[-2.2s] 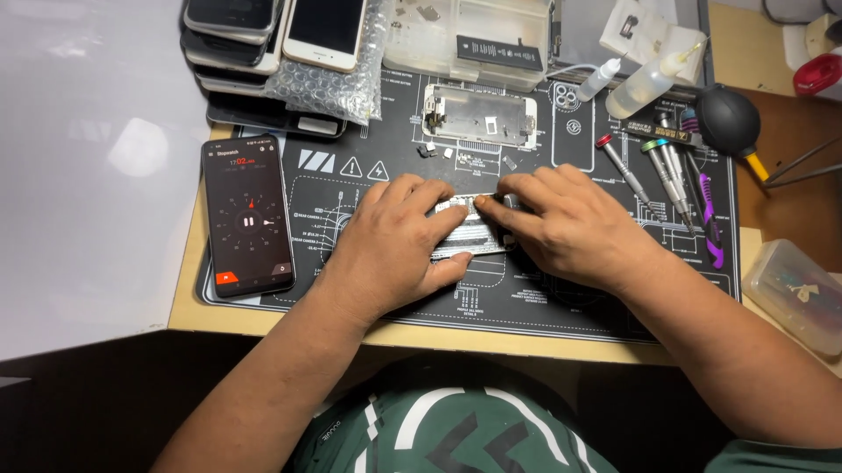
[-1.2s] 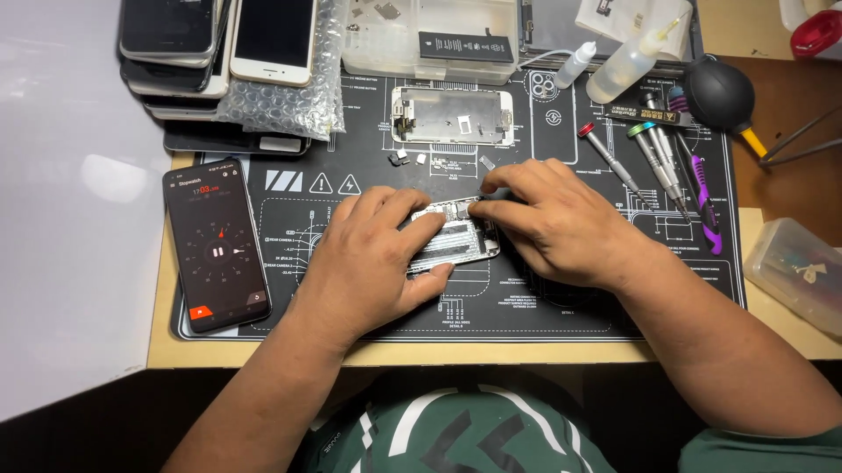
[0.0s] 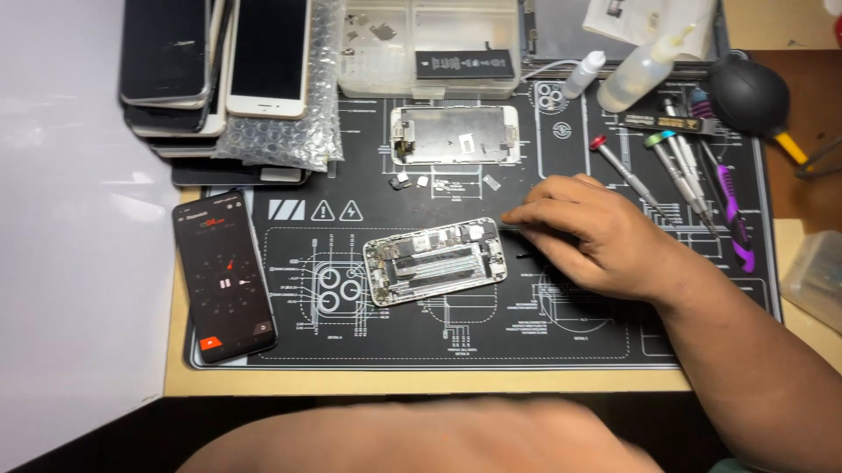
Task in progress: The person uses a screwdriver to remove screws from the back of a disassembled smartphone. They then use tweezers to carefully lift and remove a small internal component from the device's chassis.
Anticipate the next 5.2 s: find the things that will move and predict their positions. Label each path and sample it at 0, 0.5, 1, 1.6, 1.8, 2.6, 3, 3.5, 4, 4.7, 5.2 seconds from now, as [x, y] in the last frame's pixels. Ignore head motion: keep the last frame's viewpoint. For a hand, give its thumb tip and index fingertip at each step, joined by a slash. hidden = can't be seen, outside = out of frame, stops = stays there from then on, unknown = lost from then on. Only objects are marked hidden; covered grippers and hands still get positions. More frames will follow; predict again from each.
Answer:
opened smartphone chassis: [435, 261] [435, 261] [435, 261] [438, 261] [436, 258] [461, 267] [461, 258] [461, 258] [458, 258] [461, 258] [464, 264]
black tweezers: [529, 255] [529, 255] [529, 255] [578, 250] [575, 253] [584, 244] stops
right hand: [530, 232]/[506, 221] [534, 235]/[510, 222] [572, 204]/[554, 187] [590, 248]/[575, 231] [580, 254]/[577, 242] [590, 204]/[585, 186] [612, 175]/[634, 171] [606, 181]/[634, 185] [554, 160]/[558, 151] [460, 140]/[465, 130] [465, 171]/[464, 162]

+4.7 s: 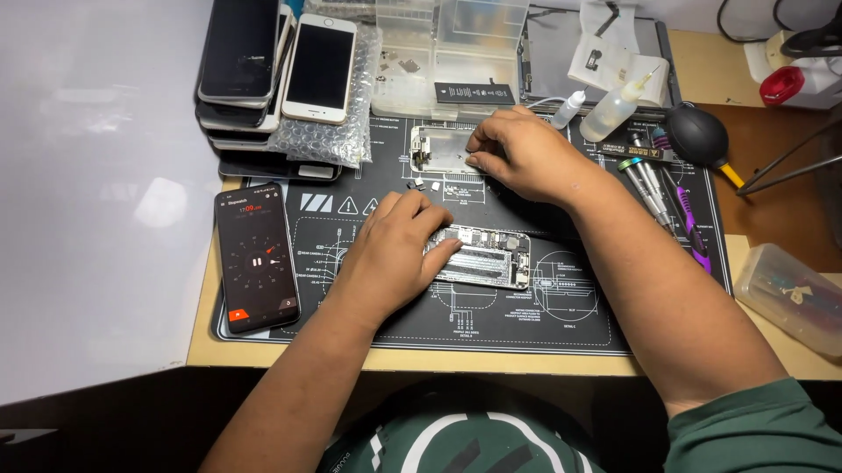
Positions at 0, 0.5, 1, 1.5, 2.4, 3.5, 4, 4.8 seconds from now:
black tweezers: [581, 233] [581, 233] [581, 233] [581, 233] [581, 233] [581, 233] [581, 233] [562, 238]
left hand: [453, 243]/[447, 222] [457, 248]/[446, 225] [458, 249]/[446, 224] [457, 249]/[445, 225] [456, 248]/[442, 227] [452, 286]/[450, 206] [452, 284]/[453, 223] [467, 276]/[486, 238]
right hand: [473, 157]/[477, 150] [480, 178]/[480, 171] [480, 220]/[470, 211] [480, 219]/[469, 211] [493, 216]/[477, 216] [551, 165]/[540, 160] [538, 175]/[529, 172] [582, 252]/[586, 246]

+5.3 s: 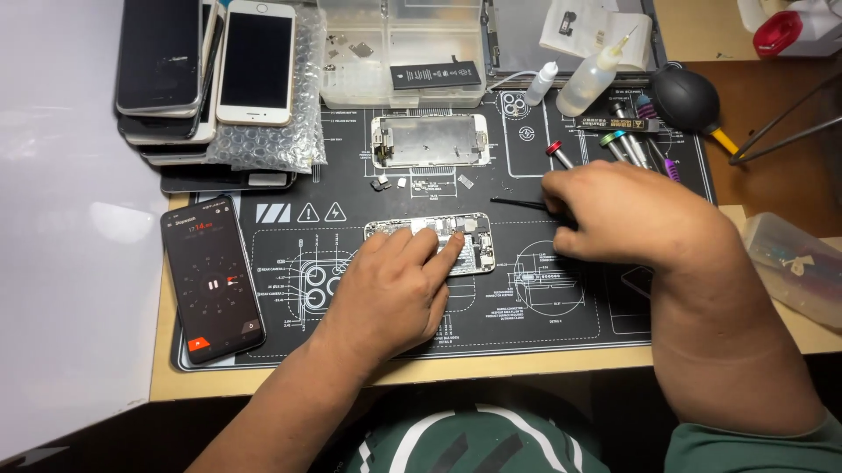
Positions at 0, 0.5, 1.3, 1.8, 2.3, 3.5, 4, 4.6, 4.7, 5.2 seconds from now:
black tweezers: [542, 206] [542, 210] [506, 189] stops
right hand: [565, 236]/[564, 220] [558, 225]/[572, 214] [471, 213]/[467, 218] [469, 212]/[466, 221] [470, 212]/[465, 221] [471, 210]/[471, 221] stops

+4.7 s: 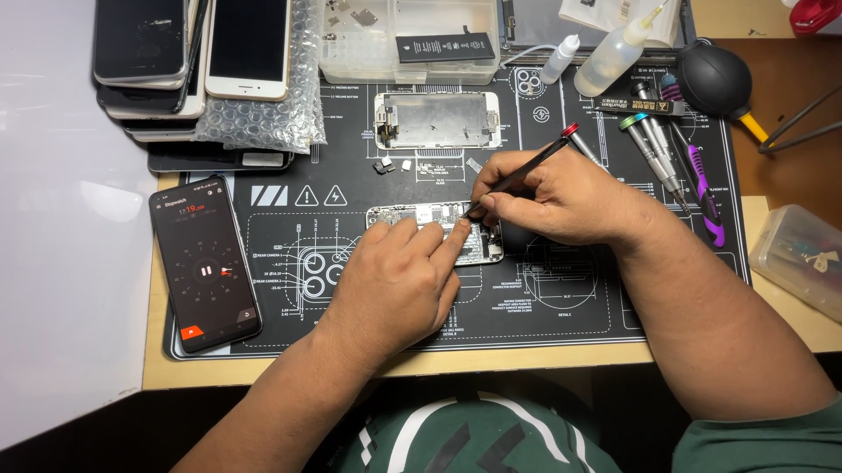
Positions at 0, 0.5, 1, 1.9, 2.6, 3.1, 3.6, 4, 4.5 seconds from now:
black tweezers: [517, 175] [517, 174] [517, 174] [517, 177] [516, 178] [516, 178] [524, 204] [531, 213] [530, 218]
right hand: [480, 197]/[481, 210] [482, 197]/[482, 209] [481, 195]/[481, 206] [479, 198]/[479, 209] [478, 198]/[481, 210] [479, 196]/[479, 208] [482, 203]/[466, 200] [486, 212]/[481, 213] [484, 215]/[477, 216]

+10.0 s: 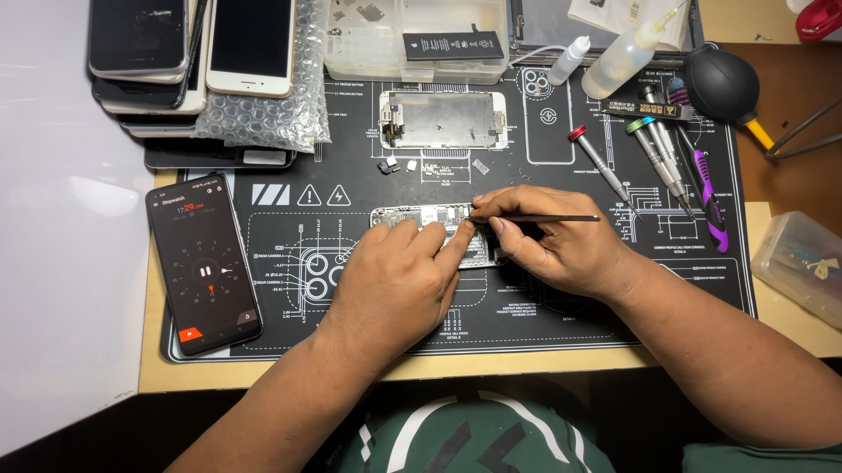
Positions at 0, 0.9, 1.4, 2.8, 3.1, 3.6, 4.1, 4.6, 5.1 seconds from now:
black tweezers: [534, 218] [534, 218] [531, 219] [532, 218] [533, 217] [533, 216] [534, 214] [547, 212] [597, 192]
right hand: [492, 217]/[484, 216] [494, 215]/[486, 217] [493, 214]/[487, 217] [497, 215]/[487, 216] [495, 214]/[486, 217] [496, 213]/[486, 213] [495, 212]/[486, 213] [504, 214]/[494, 211] [548, 193]/[550, 192]

